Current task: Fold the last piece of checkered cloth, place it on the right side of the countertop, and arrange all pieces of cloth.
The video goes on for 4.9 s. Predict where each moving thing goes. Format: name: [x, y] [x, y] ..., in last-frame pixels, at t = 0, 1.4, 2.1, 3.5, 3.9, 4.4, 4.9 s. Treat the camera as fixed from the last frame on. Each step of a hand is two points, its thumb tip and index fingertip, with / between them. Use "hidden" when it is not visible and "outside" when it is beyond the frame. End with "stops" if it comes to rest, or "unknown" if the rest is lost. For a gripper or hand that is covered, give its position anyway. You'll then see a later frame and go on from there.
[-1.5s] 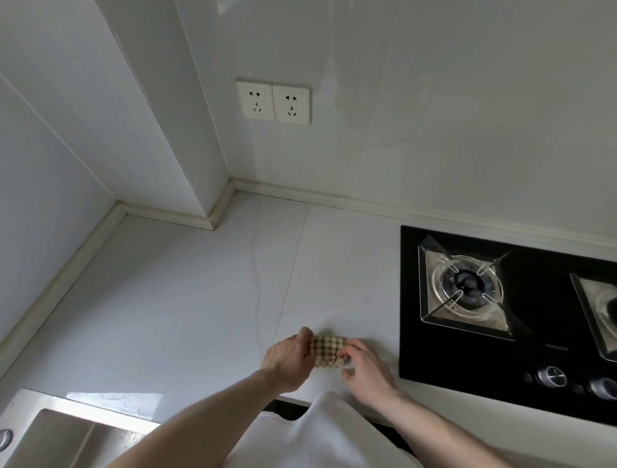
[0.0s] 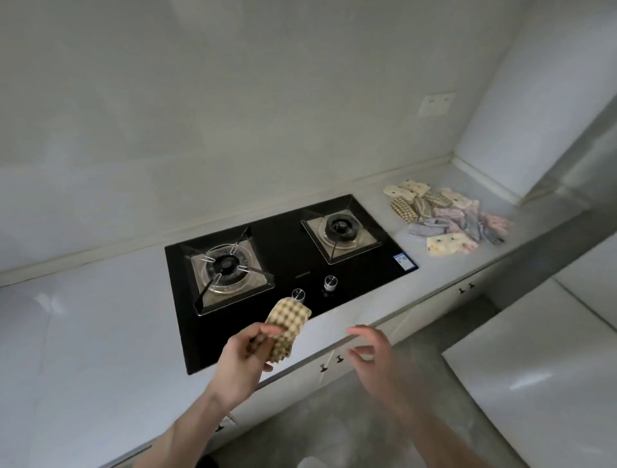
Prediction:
folded checkered cloth: [283, 326] [427, 231] [426, 238] [416, 219] [416, 211] [418, 203] [419, 199]
pile of patterned cloths: [443, 217] [443, 217] [443, 217] [440, 205] [439, 197] [436, 189] [433, 184]
left hand: [265, 343]/[278, 338] [427, 240]/[428, 229] [437, 246]/[417, 234] [450, 222]/[429, 197] [449, 211]/[428, 189] [448, 200]/[427, 180] [448, 194]/[425, 176]
right hand: [348, 352]/[346, 331] [500, 247]/[502, 233] [501, 238]/[503, 225] [458, 216]/[465, 198] [456, 203]/[467, 185] [452, 193]/[463, 179] [450, 180]/[457, 171]

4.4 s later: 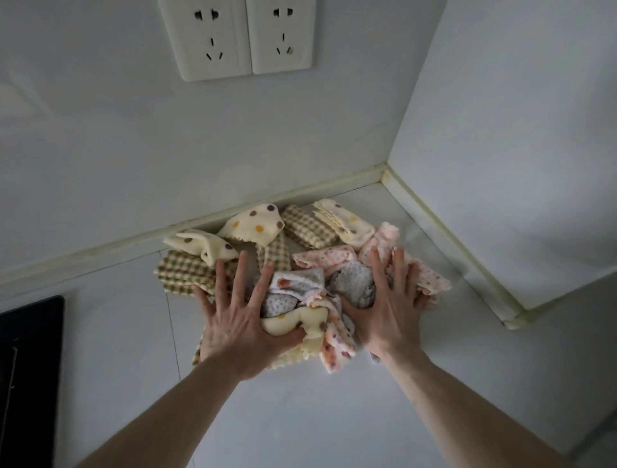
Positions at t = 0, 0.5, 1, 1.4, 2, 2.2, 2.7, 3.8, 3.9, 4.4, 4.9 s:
folded checkered cloth: [200, 353] [216, 331] [221, 323] [222, 320] [273, 301] [279, 303] [294, 307] [319, 289] [320, 287] [318, 291] [312, 295]
pile of patterned cloths: [304, 275] [304, 257] [308, 246] [312, 247] [331, 232] [328, 231] [327, 235] [338, 229] [336, 229] [338, 237] [329, 240]
left hand: [308, 328]/[268, 259] [317, 305]/[274, 244] [318, 292]/[275, 238] [319, 291]/[278, 237] [353, 265]/[305, 228] [353, 271]/[301, 223] [321, 284]/[288, 226] [336, 259]/[299, 220] [336, 259]/[299, 221] [326, 258]/[291, 219] [274, 350]/[257, 300]
right hand: [333, 298]/[377, 249] [336, 256]/[373, 219] [346, 231]/[371, 204] [370, 295]/[394, 262] [379, 284]/[401, 262] [377, 284]/[400, 262] [377, 283]/[398, 265] [357, 259]/[397, 231] [355, 257]/[395, 228] [355, 287]/[392, 258] [319, 356]/[326, 308]

